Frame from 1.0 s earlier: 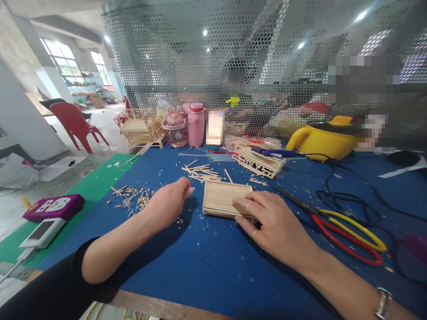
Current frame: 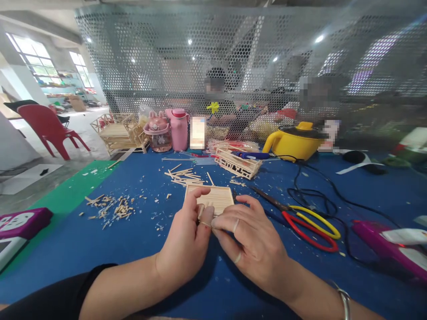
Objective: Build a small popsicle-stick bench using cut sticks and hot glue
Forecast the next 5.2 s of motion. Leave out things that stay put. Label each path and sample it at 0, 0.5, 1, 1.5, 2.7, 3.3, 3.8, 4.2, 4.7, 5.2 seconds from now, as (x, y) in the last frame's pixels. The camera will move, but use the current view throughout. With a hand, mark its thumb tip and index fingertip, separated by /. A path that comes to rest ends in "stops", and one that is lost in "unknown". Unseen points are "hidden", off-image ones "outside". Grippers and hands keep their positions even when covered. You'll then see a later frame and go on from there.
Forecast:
bunch of short cut sticks: (201, 212) (202, 215) (208, 216) (207, 216) (212, 227) (207, 233) (209, 223) (207, 227) (210, 237) (206, 237)
left hand: (212, 204)/(212, 191) (212, 207)/(207, 186) (218, 215)/(210, 187) (217, 210)/(211, 189) (219, 243)/(223, 227) (216, 237)/(214, 249) (212, 224)/(213, 244) (210, 235)/(205, 256) (217, 246)/(214, 249) (217, 242)/(213, 259)
right hand: (217, 224)/(212, 229) (220, 227)/(217, 235) (227, 226)/(225, 237) (223, 225)/(222, 236) (211, 220)/(215, 223) (206, 230)/(208, 230) (214, 218)/(209, 206) (208, 226)/(206, 222) (207, 231)/(209, 234) (206, 233)/(205, 236)

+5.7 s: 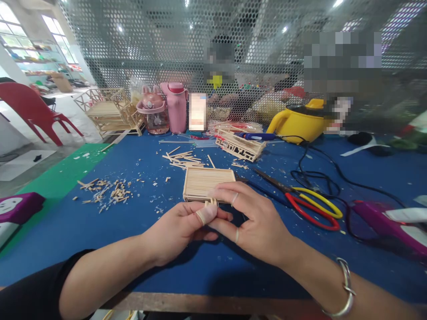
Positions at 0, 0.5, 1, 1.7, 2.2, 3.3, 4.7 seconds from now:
bunch of short cut sticks: (211, 204) (213, 206) (213, 206) (209, 202) (211, 214) (208, 205) (212, 207)
left hand: (218, 206)/(231, 218) (218, 208)/(231, 219) (217, 207)/(234, 213) (216, 198)/(223, 217) (220, 207)/(222, 223) (213, 205)/(227, 216) (215, 208)/(223, 229)
right hand: (211, 216)/(209, 197) (209, 215)/(207, 202) (211, 212)/(208, 199) (209, 213)/(197, 190) (230, 203)/(227, 190) (208, 212)/(206, 202) (208, 209)/(204, 200)

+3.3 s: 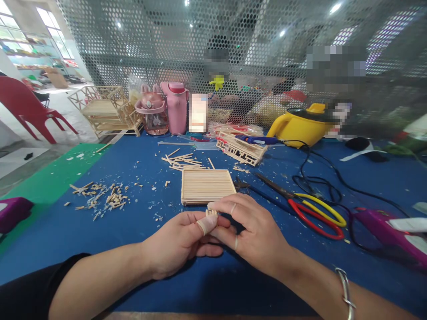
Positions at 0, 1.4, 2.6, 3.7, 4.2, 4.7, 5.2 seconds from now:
bunch of short cut sticks: (211, 214) (216, 218) (213, 213) (229, 198) (237, 195) (236, 196) (236, 203)
left hand: (217, 215)/(231, 227) (220, 219)/(228, 242) (206, 200)/(225, 220) (197, 209)/(203, 206) (204, 210)/(205, 213) (211, 239)/(207, 244) (233, 210)/(228, 213)
right hand: (212, 222)/(210, 211) (212, 219)/(208, 210) (215, 216)/(212, 202) (227, 206)/(226, 197) (235, 202)/(233, 190) (235, 206)/(232, 193) (235, 212)/(232, 193)

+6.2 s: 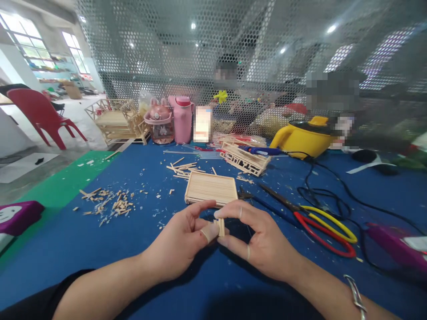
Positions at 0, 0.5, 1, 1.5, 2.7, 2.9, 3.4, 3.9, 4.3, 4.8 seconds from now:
bunch of short cut sticks: (221, 227) (219, 223) (215, 225) (219, 233) (220, 228) (220, 223) (221, 227) (222, 229) (229, 223) (219, 233)
left hand: (222, 221)/(220, 203) (222, 225)/(211, 196) (226, 229)/(212, 197) (231, 238)/(224, 208) (230, 234)/(218, 199) (216, 221)/(217, 213) (166, 180)/(171, 171) (169, 155)/(172, 160) (230, 227)/(223, 230) (225, 225)/(218, 231)
right hand: (220, 231)/(214, 217) (219, 232)/(214, 217) (217, 231)/(211, 218) (219, 239)/(211, 232) (222, 225)/(219, 231) (225, 220)/(221, 224) (222, 225)/(219, 228) (224, 226)/(222, 228) (230, 215)/(228, 219) (218, 222)/(219, 230)

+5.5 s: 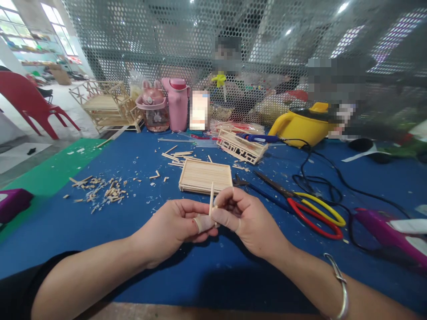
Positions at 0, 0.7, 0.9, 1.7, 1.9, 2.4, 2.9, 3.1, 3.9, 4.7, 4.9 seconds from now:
bunch of short cut sticks: (216, 213) (215, 219) (213, 217) (212, 214) (211, 215) (210, 217) (209, 220) (205, 213) (201, 208) (202, 210) (203, 213)
long wooden stick: (211, 198) (207, 200) (207, 201) (206, 202) (211, 207) (214, 204) (205, 211) (202, 203) (197, 196) (197, 199) (200, 199)
dark blue-handled cutters: (254, 189) (254, 189) (254, 189) (254, 189) (254, 189) (254, 189) (254, 189) (254, 189) (265, 207) (271, 212) (244, 217)
left hand: (220, 217)/(220, 215) (225, 222)/(224, 226) (224, 220)/(221, 228) (223, 220)/(222, 228) (223, 225)/(223, 235) (224, 230)/(223, 238) (221, 222)/(218, 229) (219, 217)/(214, 223) (210, 213)/(209, 218) (211, 215)/(211, 223) (214, 219)/(212, 229)
right hand: (209, 211)/(216, 207) (209, 211)/(214, 216) (212, 207)/(213, 214) (210, 216)/(208, 213) (208, 218)/(207, 219) (208, 214)/(216, 224) (241, 193)/(236, 185) (277, 197)/(279, 192) (278, 219)/(271, 198) (285, 229)/(256, 196) (284, 246)/(237, 203)

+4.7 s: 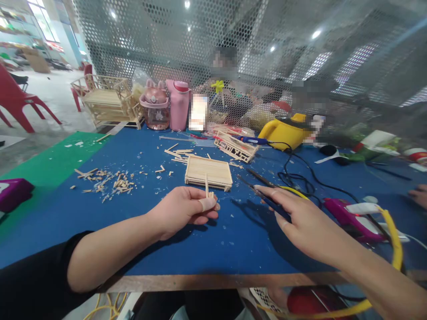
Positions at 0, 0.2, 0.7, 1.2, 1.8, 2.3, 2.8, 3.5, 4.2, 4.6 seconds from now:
bunch of short cut sticks: (211, 196) (214, 198) (215, 203) (216, 209) (211, 202) hidden hidden hidden hidden hidden
long wooden stick: (207, 187) (210, 187) (213, 191) (216, 195) (212, 191) (209, 190) (209, 188) (216, 187) (220, 192) (220, 195)
dark blue-handled cutters: (266, 197) (245, 201) (239, 206) (233, 213) (228, 211) (225, 210) (229, 209) (239, 211) (234, 219) (237, 224)
left hand: (221, 199)/(219, 206) (223, 201)/(221, 211) (222, 208)/(222, 215) (222, 213)/(222, 226) (214, 202)/(215, 212) (210, 198)/(213, 210) (213, 198)/(212, 213) (209, 193)/(205, 199) (219, 205)/(223, 212) (215, 197)/(221, 195)
right hand: (276, 210)/(253, 186) (276, 223)/(238, 192) (277, 224)/(237, 195) (258, 227)/(227, 203) (248, 224)/(219, 199) (247, 225)/(219, 200) (249, 223)/(227, 198) (253, 227)/(225, 201) (252, 234)/(218, 214) (253, 237)/(236, 242)

